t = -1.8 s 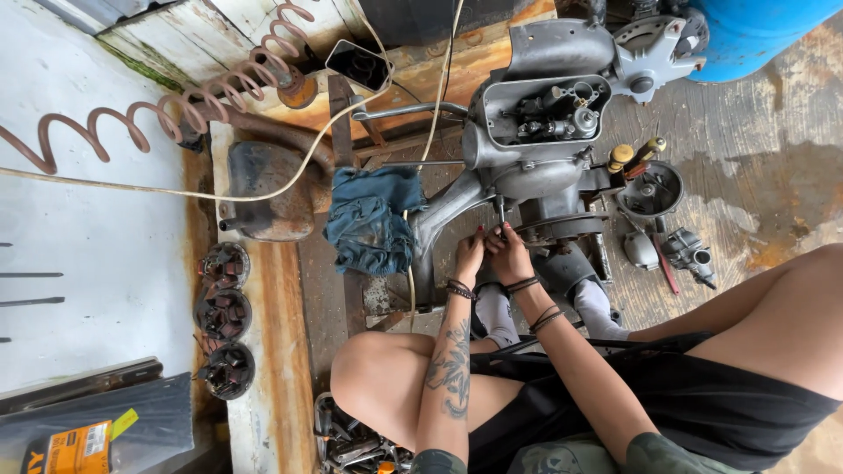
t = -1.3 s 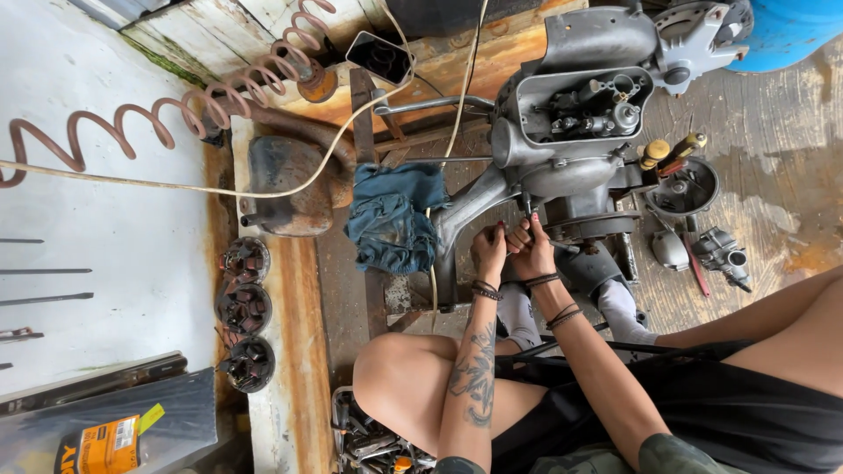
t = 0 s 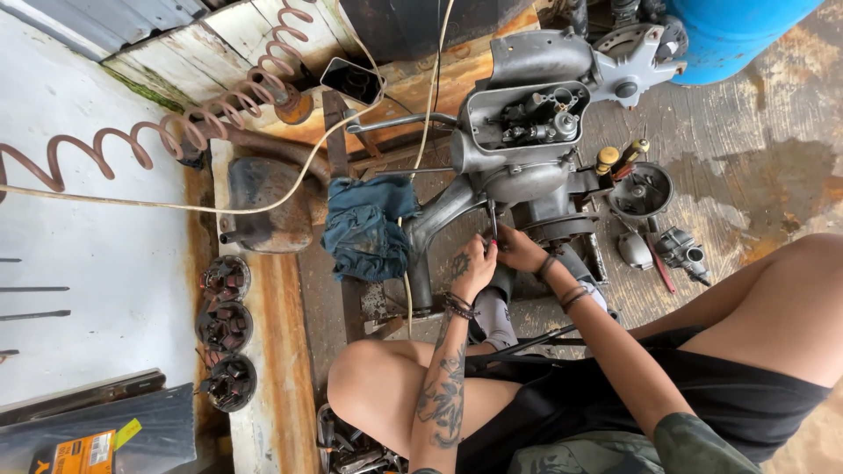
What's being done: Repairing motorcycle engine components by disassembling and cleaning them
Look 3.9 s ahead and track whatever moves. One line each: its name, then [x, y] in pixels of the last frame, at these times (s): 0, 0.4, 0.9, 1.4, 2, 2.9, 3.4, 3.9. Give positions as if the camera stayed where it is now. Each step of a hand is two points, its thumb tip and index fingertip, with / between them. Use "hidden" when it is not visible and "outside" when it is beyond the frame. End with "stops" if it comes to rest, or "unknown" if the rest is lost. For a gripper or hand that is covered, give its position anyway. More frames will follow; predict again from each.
left hand: [495, 243]/[485, 251] [482, 246]/[481, 251] [492, 228]/[485, 225] [502, 220]/[501, 223] [498, 214]/[499, 227] [504, 214]/[507, 222] [499, 217]/[498, 219] [495, 215]/[494, 217]
right hand: [483, 249]/[484, 228] [497, 239]/[505, 253] [494, 243]/[507, 241] [541, 242]/[485, 262] [536, 241]/[473, 260] [484, 267]/[509, 250] [503, 240]/[510, 242] [470, 259]/[481, 238]

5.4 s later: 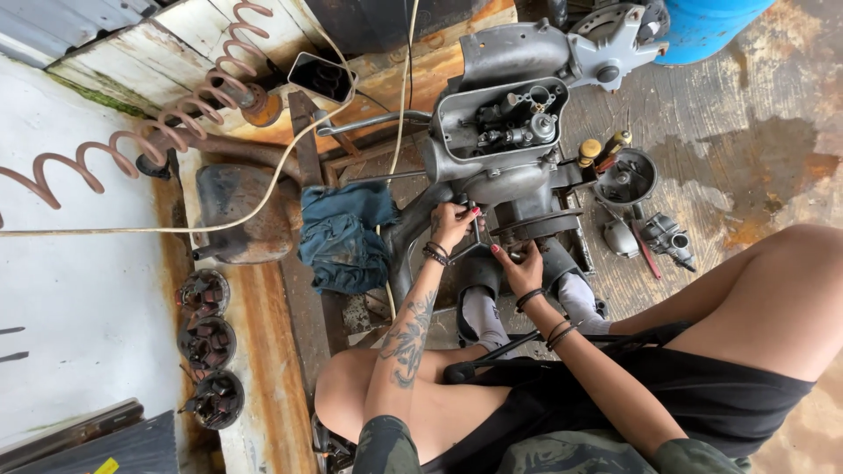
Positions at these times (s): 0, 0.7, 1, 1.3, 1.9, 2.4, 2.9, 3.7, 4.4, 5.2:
right hand: [492, 246]/[512, 249] [463, 273]/[475, 231] [505, 251]/[495, 256] [488, 242]/[482, 249] [503, 238]/[513, 241] [485, 250]/[488, 239] [490, 269]/[497, 239] [513, 254]/[521, 247] [489, 259]/[494, 254] [457, 258]/[463, 261]

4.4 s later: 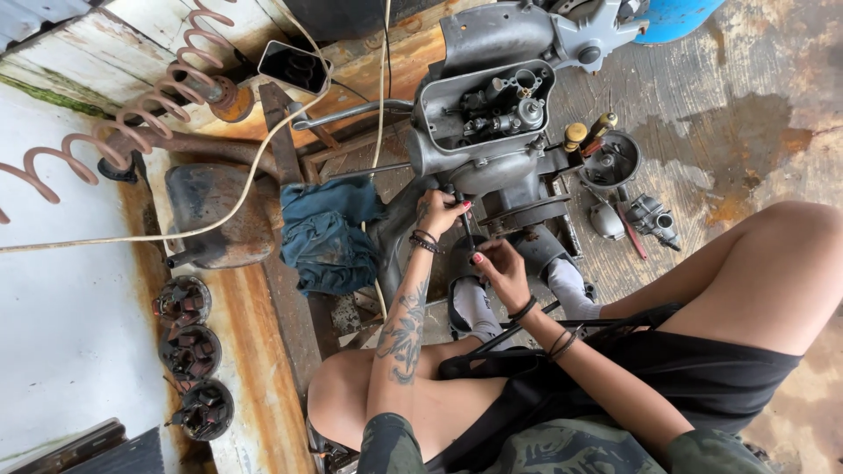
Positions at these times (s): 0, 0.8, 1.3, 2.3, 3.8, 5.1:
right hand: [474, 254]/[478, 248] [441, 253]/[448, 255] [454, 250]/[460, 247] [474, 247]/[468, 242] [443, 278]/[441, 258] [485, 258]/[473, 267]

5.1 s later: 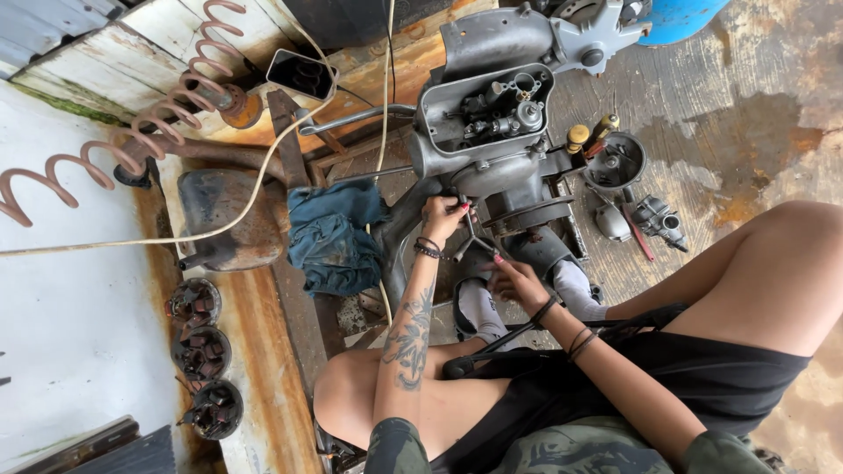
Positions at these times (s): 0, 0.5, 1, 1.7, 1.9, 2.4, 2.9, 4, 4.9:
right hand: [494, 256]/[482, 265] [474, 240]/[472, 241] [457, 268]/[477, 220] [456, 277]/[468, 232] [454, 286]/[460, 236] [456, 279]/[457, 245] [490, 249]/[485, 251] [483, 273]/[482, 265] [481, 252]/[483, 233]

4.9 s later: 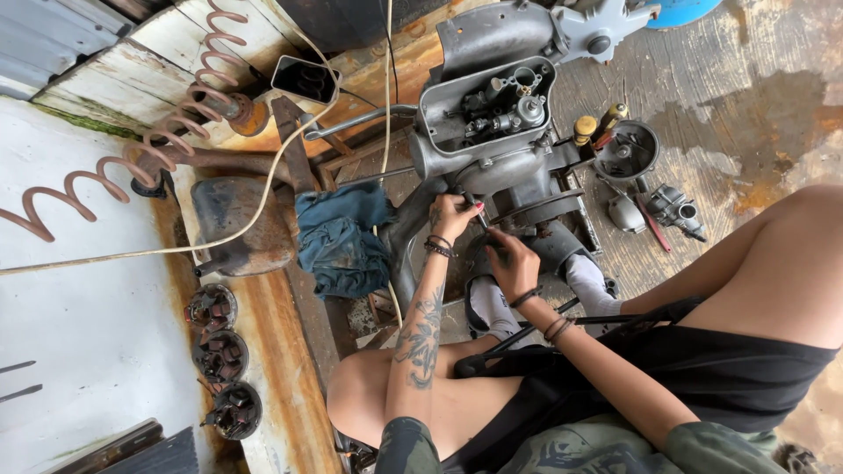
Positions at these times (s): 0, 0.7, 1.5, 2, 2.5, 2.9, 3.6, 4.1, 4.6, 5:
right hand: [486, 246]/[487, 228] [477, 238]/[482, 241] [471, 241]/[478, 228] [498, 243]/[496, 245] [506, 161]/[523, 155] [511, 186]/[515, 186] [483, 235]/[490, 223] [492, 242]/[493, 244] [511, 226]/[504, 231] [476, 266]/[484, 232]

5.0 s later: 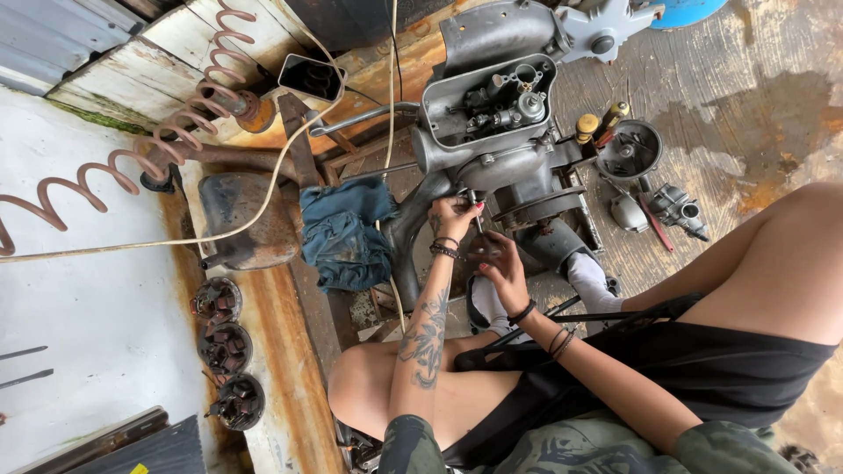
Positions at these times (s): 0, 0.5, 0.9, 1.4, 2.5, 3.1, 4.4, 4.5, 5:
Y-shaped socket wrench: [481, 233] [490, 232] [480, 234] [485, 233] [492, 230] [485, 235] [493, 257] [499, 259] [524, 281]
round grey metal clutch cover: [498, 170] [498, 170] [498, 170] [498, 170] [502, 180] [507, 186] [500, 221] [510, 223] [547, 227]
left hand: [489, 204]/[478, 203] [481, 202]/[486, 199] [483, 207]/[472, 207] [485, 205]/[478, 204] [490, 202]/[483, 201] [483, 208]/[485, 211] [460, 236]/[467, 224] [467, 239]/[477, 231] [503, 246]/[512, 247]
right hand: [479, 263]/[487, 230] [521, 236]/[507, 233] [471, 249]/[470, 241] [480, 246]/[483, 246] [466, 264]/[471, 241] [530, 165]/[537, 157] [550, 197]/[532, 208] [562, 193]/[546, 207] [615, 190]/[596, 205]

